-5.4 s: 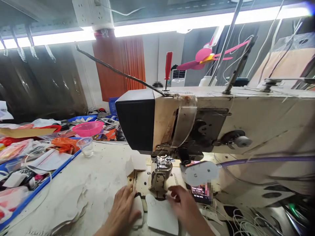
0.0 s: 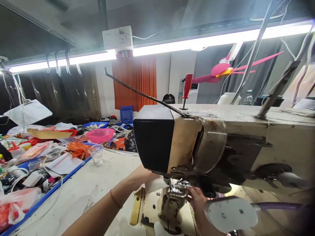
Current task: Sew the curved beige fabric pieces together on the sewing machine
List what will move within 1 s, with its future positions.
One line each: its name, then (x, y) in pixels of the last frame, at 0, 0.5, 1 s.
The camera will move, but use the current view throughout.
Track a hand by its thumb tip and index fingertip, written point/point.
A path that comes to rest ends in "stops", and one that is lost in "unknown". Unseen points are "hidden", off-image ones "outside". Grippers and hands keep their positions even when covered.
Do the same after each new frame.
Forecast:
curved beige fabric piece: hidden (135, 173) (141, 181)
left hand: (165, 176)/(162, 175) (139, 169)/(139, 166) outside/(140, 221)

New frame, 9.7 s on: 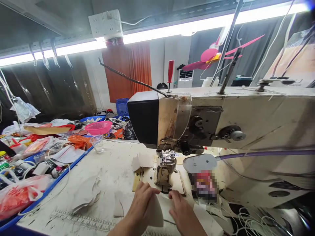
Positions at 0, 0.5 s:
curved beige fabric piece: (154, 211) (164, 221)
left hand: (153, 195)/(159, 194) (162, 202)/(167, 206)

